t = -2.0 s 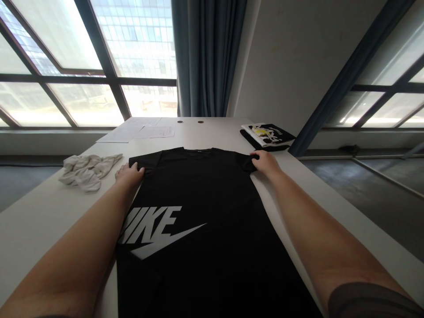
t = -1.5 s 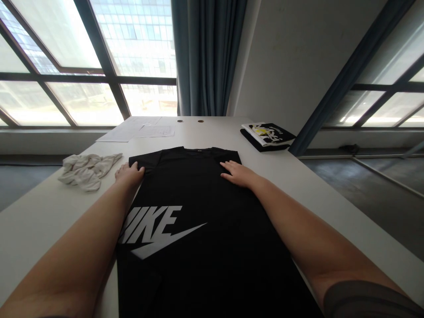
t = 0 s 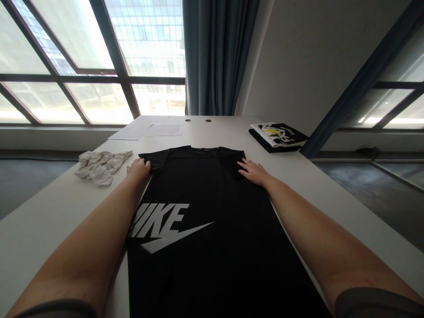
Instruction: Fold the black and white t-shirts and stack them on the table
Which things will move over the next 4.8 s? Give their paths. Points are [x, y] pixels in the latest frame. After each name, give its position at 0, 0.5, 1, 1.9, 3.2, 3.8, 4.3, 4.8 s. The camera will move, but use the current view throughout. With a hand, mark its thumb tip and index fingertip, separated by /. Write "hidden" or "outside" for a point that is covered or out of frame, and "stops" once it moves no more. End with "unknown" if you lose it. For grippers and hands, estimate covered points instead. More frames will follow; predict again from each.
black Nike t-shirt: [209, 225] [209, 224] [209, 224] [208, 209] [204, 218] [188, 219] [185, 217] [195, 222]
left hand: [148, 161]/[147, 161] [166, 158]/[163, 144] [177, 170]/[174, 162] [181, 163]/[177, 154] [133, 263]/[135, 256] [112, 251]/[113, 258] [90, 280]/[88, 293] [108, 291]/[108, 301]

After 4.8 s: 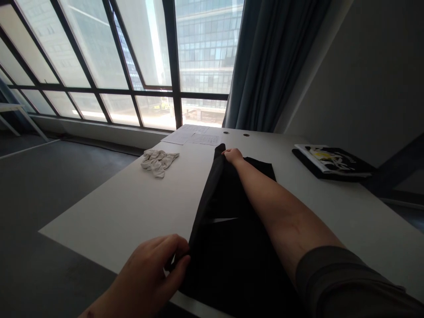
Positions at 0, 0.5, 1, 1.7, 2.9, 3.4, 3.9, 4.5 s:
black Nike t-shirt: [235, 228] [247, 230] [247, 228] [236, 218] [229, 212] [219, 211] [226, 217] [228, 220]
left hand: [182, 254]/[181, 262] [236, 285]/[241, 261] [230, 283]/[243, 250] [203, 246]/[213, 222] [258, 267]/[264, 280] [207, 268]/[219, 267] [235, 283]/[239, 286] [230, 274]/[239, 269]
right hand: [226, 154]/[222, 154] [231, 170]/[233, 166] [230, 170]/[232, 163] [226, 158]/[227, 152] [266, 157]/[261, 155] [239, 161]/[239, 156] [239, 176]/[238, 172] [238, 173]/[236, 168]

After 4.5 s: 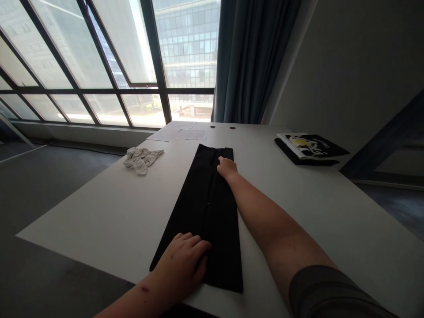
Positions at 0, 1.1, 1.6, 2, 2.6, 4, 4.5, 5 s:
black Nike t-shirt: [207, 210] [205, 207] [204, 213] [205, 207] [213, 198] [214, 194] [215, 231] [215, 234]
left hand: [201, 257]/[211, 252] [180, 252]/[199, 250] [145, 252]/[165, 244] [154, 236]/[163, 232] [175, 224]/[178, 224] [194, 223]/[200, 206] [185, 233]/[193, 222] [206, 166]/[207, 160]
right hand: [220, 165]/[218, 160] [214, 173]/[214, 164] [240, 250]/[223, 230] [229, 242]/[212, 231] [245, 222]/[249, 233] [231, 225]/[226, 205] [242, 249]/[233, 236] [232, 168]/[230, 165]

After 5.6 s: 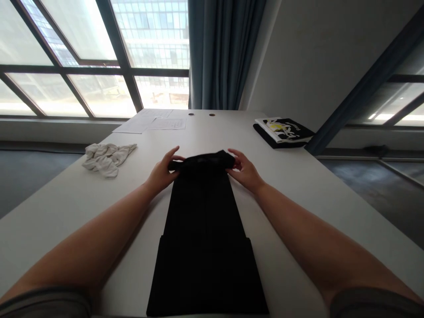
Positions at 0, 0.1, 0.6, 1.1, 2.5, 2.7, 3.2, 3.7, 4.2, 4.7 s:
black Nike t-shirt: [206, 230] [205, 238] [206, 237] [207, 218] [207, 176] [210, 188] [210, 198] [210, 198] [210, 197] [201, 225]
left hand: [181, 170]/[180, 148] [180, 190]/[186, 175] [195, 194]/[195, 177] [193, 188]/[195, 176] [177, 193]/[180, 190] [169, 194]/[173, 192] [183, 176]/[184, 179] [190, 181]/[194, 176] [195, 189]/[195, 178] [205, 203]/[204, 188]
right hand: [226, 170]/[225, 150] [231, 186]/[220, 179] [214, 191]/[211, 175] [222, 180]/[218, 168] [242, 194]/[240, 198] [254, 192]/[251, 198] [236, 178]/[236, 184] [232, 183]/[226, 174] [227, 187]/[225, 175] [224, 201]/[216, 196]

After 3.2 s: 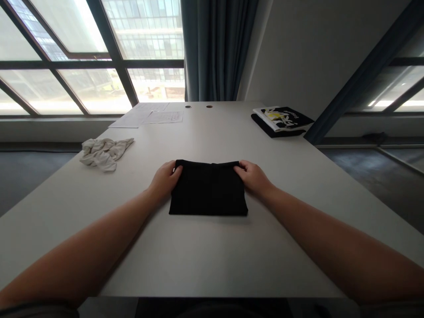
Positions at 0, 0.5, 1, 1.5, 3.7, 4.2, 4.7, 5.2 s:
black Nike t-shirt: [209, 188] [209, 189] [209, 188] [200, 214] [287, 115] stops
white t-shirt: [105, 153] [105, 153] [105, 153] [105, 153] [105, 153] [105, 153] [105, 152] [167, 147]
left hand: [182, 168]/[183, 171] [188, 172]/[192, 168] [194, 181]/[193, 170] [204, 193]/[203, 179] [196, 183]/[201, 176] [172, 167]/[174, 160] [142, 158]/[140, 153] [176, 160]/[177, 153]
right hand: [234, 168]/[234, 174] [231, 173]/[224, 165] [226, 178]/[223, 166] [222, 190]/[214, 186] [290, 123]/[297, 118] [270, 142]/[275, 135] [260, 159]/[257, 154] [249, 155]/[247, 150]

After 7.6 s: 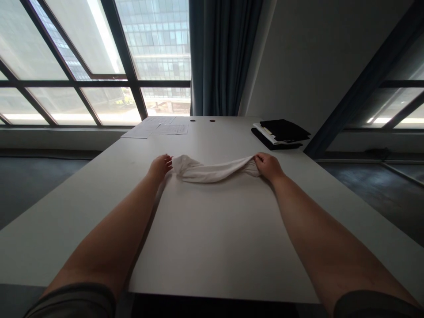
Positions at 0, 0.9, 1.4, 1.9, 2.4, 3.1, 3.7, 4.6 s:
white t-shirt: [212, 170] [218, 179] [228, 182] [221, 179] [214, 172] [218, 174] [217, 175] [218, 180]
left hand: [171, 153]/[172, 156] [185, 160]/[187, 160] [202, 175]/[202, 162] [199, 180]/[198, 162] [178, 157]/[176, 163] [177, 160]/[176, 161] [193, 170]/[194, 165] [167, 162]/[171, 159]
right hand: [255, 158]/[252, 158] [231, 167]/[228, 165] [211, 181]/[210, 174] [232, 157]/[231, 161] [246, 151]/[246, 152] [240, 155]/[242, 150] [231, 168]/[228, 166] [248, 166]/[247, 160]

